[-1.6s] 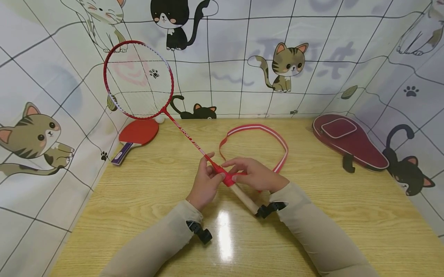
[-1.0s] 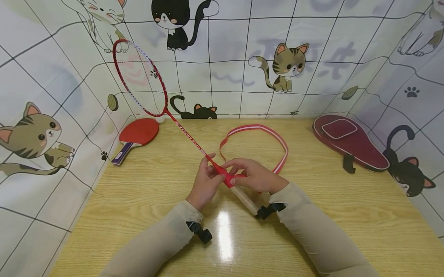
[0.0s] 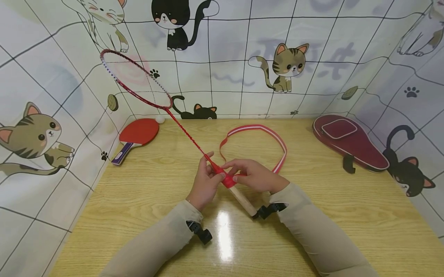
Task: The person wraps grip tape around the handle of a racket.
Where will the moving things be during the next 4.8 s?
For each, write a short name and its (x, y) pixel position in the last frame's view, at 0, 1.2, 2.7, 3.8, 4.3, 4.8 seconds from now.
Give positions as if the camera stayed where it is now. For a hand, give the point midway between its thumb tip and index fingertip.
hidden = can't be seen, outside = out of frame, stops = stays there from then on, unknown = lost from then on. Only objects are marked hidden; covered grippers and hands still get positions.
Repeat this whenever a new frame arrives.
red badminton racket: (174, 119) (179, 117) (174, 125) (171, 125) (172, 127) (172, 129)

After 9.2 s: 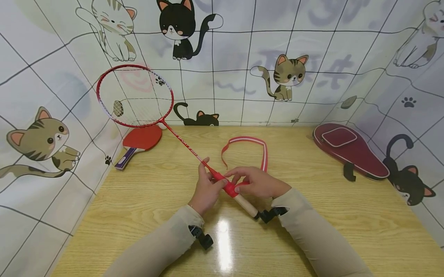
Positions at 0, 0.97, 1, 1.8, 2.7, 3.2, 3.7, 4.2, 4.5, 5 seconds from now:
red grip tape: (265, 148) (264, 148) (264, 148) (263, 149) (259, 149) (257, 150) (255, 150) (254, 150) stops

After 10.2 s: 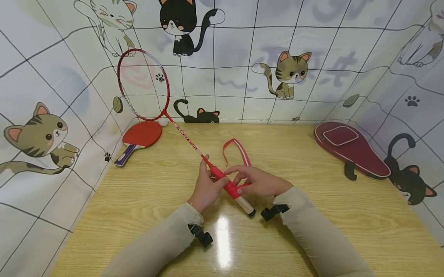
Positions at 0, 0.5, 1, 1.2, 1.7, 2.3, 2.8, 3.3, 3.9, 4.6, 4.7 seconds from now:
red grip tape: (243, 154) (243, 154) (243, 154) (243, 154) (243, 155) (242, 156) (242, 157) (241, 159) (240, 161) stops

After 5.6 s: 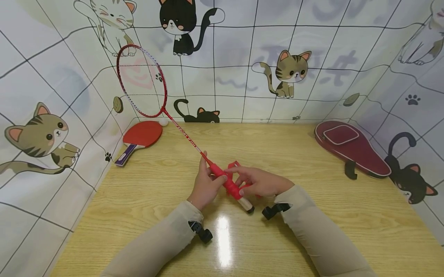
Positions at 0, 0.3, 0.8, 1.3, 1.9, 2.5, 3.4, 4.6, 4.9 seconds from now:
red grip tape: (235, 167) (236, 178) (237, 184) (236, 186) (236, 187) (237, 189) stops

